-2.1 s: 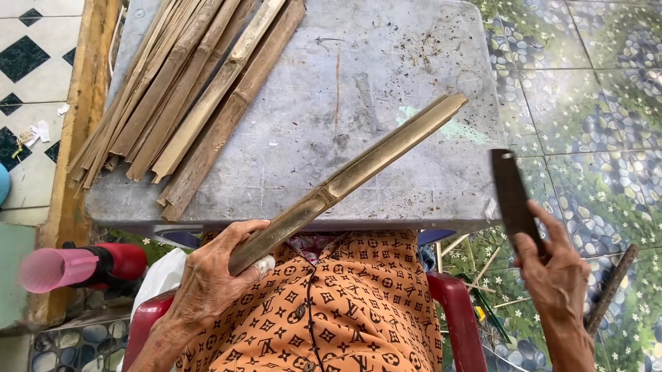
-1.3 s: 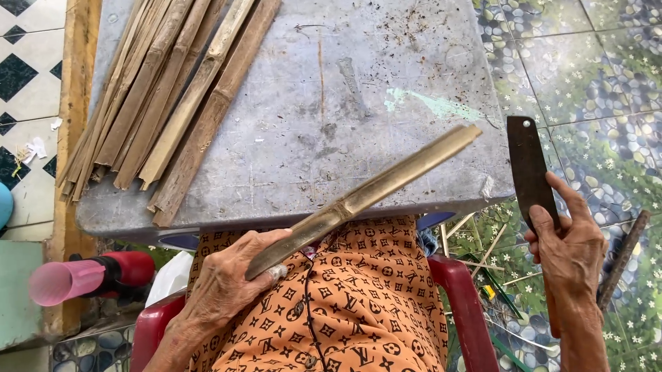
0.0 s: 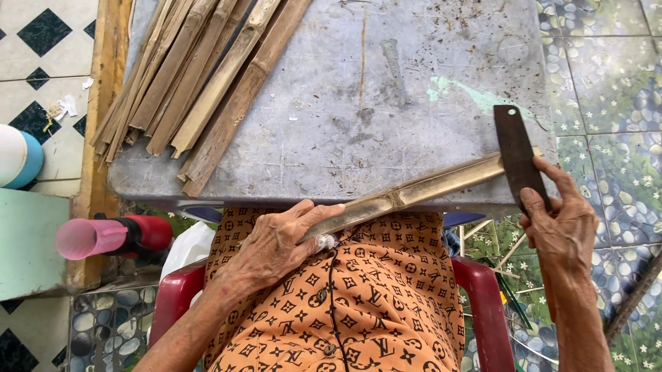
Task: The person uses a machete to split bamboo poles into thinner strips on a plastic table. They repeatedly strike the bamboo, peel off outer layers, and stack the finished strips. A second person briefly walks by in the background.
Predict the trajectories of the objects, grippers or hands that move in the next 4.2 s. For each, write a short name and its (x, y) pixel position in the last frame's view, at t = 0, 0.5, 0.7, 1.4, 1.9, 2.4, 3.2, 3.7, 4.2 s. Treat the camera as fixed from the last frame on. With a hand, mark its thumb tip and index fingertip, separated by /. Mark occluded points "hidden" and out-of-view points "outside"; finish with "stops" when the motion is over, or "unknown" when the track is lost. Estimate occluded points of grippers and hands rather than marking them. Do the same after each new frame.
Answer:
machete with wooden handle: (530, 191) (492, 194) (503, 192) (454, 202) (440, 203) (449, 194) (537, 173) (542, 183) (523, 192)
left hand: (312, 234)/(341, 202) (312, 234)/(342, 203) (312, 236)/(343, 203) (317, 239)/(343, 205) (321, 234)/(345, 202) (328, 239)/(347, 209) stops
right hand: (526, 192)/(543, 158) (491, 201)/(506, 162) (502, 197)/(517, 162) (458, 212)/(469, 177) (442, 215)/(452, 176) (449, 199)/(457, 167) (534, 178)/(557, 138) (540, 183)/(556, 150) (525, 198)/(538, 164)

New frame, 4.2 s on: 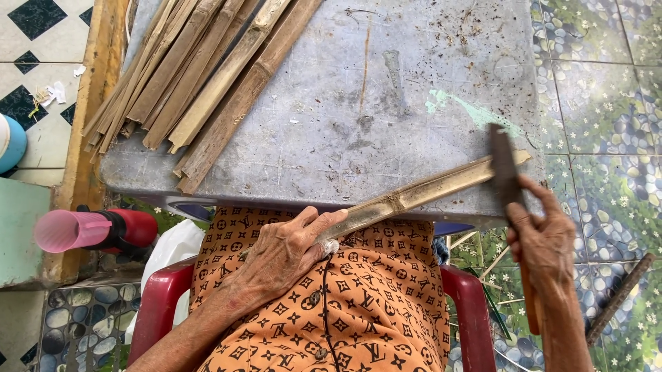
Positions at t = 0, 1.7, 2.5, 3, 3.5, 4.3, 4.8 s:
machete with wooden handle: (511, 205) hidden (460, 194) (464, 184) (483, 188) (478, 186) (522, 180)
left hand: (318, 242)/(344, 208) (298, 249)/(310, 224) (308, 253)/(307, 238) (307, 245)/(309, 238) (311, 246)/(306, 239) (282, 232)/(317, 206) (298, 246)/(314, 209)

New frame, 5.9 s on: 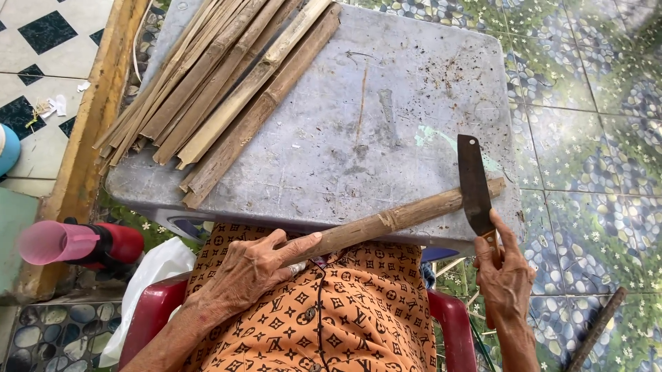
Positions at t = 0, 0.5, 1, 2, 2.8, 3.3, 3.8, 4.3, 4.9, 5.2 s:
machete with wooden handle: (479, 215) (469, 213) (490, 211) (483, 210) (452, 216) (436, 213) (442, 187) (457, 95) (494, 203) (488, 203)
split bamboo strip: (383, 222) (383, 221) (381, 221) (384, 226) (387, 222) (389, 226) (388, 196) (480, 59) (354, 208) (354, 217)
left hand: (294, 266)/(316, 232) (296, 268)/(317, 233) (304, 263)/(306, 220) (291, 258)/(286, 244) (281, 256)/(288, 240) (273, 248)/(290, 231) (235, 238)/(167, 175) (372, 214)/(360, 152) (286, 297)/(307, 232) (277, 274)/(295, 234)
right hand: (479, 243)/(497, 212) (469, 244)/(486, 211) (494, 237)/(510, 205) (485, 239)/(503, 205) (458, 250)/(471, 214) (432, 243)/(460, 203) (432, 214)/(449, 213) (421, 138)/(425, 153) (495, 217)/(483, 206) (486, 226)/(508, 190)

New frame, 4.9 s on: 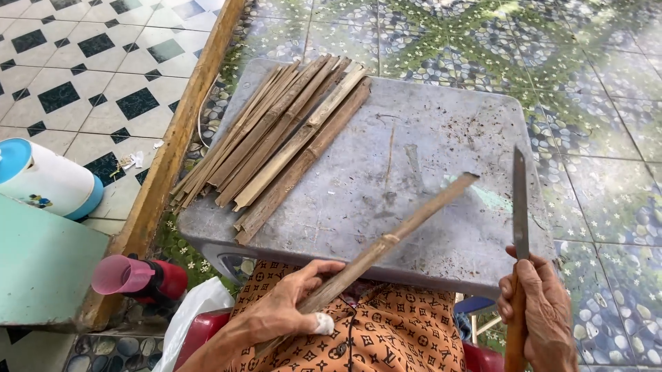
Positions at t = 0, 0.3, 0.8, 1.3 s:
machete with wooden handle: (520, 246) (515, 246) (491, 246) (485, 241)
left hand: (321, 325)/(341, 267) (313, 306)/(329, 269) (297, 299)/(310, 284) (302, 294)/(312, 287)
right hand: (522, 260)/(510, 250) (515, 269)/(535, 234) (492, 271)/(505, 237) (490, 269)/(497, 236)

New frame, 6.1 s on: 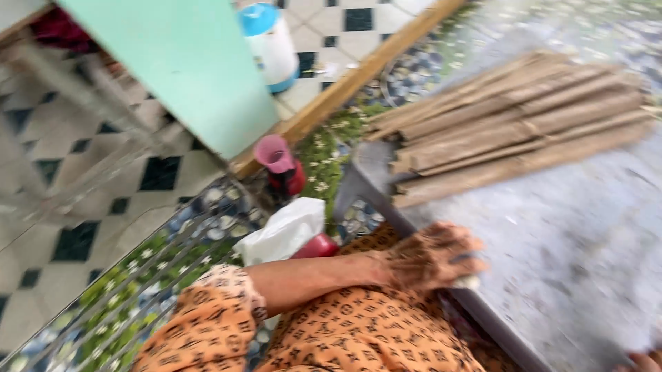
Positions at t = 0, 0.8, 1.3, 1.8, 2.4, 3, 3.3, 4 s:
machete with wooden handle: hidden outside outside (661, 337) (660, 339) (657, 332) (645, 320) (647, 314)
pile of bamboo strips: (512, 129) (517, 128) (520, 138) (524, 135) (505, 145) (519, 145) (560, 146) (560, 146)
left hand: (470, 276)/(478, 267) (426, 117)/(432, 107) (437, 121)/(451, 108) (493, 185)/(516, 163) (487, 148)/(479, 136) (493, 175)/(509, 148) (476, 163)/(497, 135) (468, 151)/(491, 128)
right hand: (638, 322)/outside (659, 367)/outside outside outside outside outside outside outside

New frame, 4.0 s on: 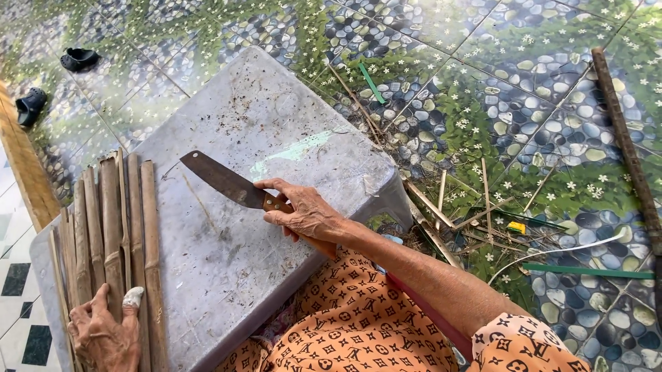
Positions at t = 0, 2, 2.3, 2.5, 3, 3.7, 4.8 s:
machete with wooden handle: (251, 196) (240, 172) (249, 169) (256, 170) stops
short split bamboo piece: (434, 238) (434, 238) (434, 238) (434, 238) (434, 238) (419, 212) (422, 201)
right hand: (268, 214)/(254, 185) (280, 197)/(266, 181) (289, 187)/(279, 178) (296, 189)/(285, 173) (397, 121)/(387, 122) (449, 253)/(457, 249) (450, 233)/(458, 230)

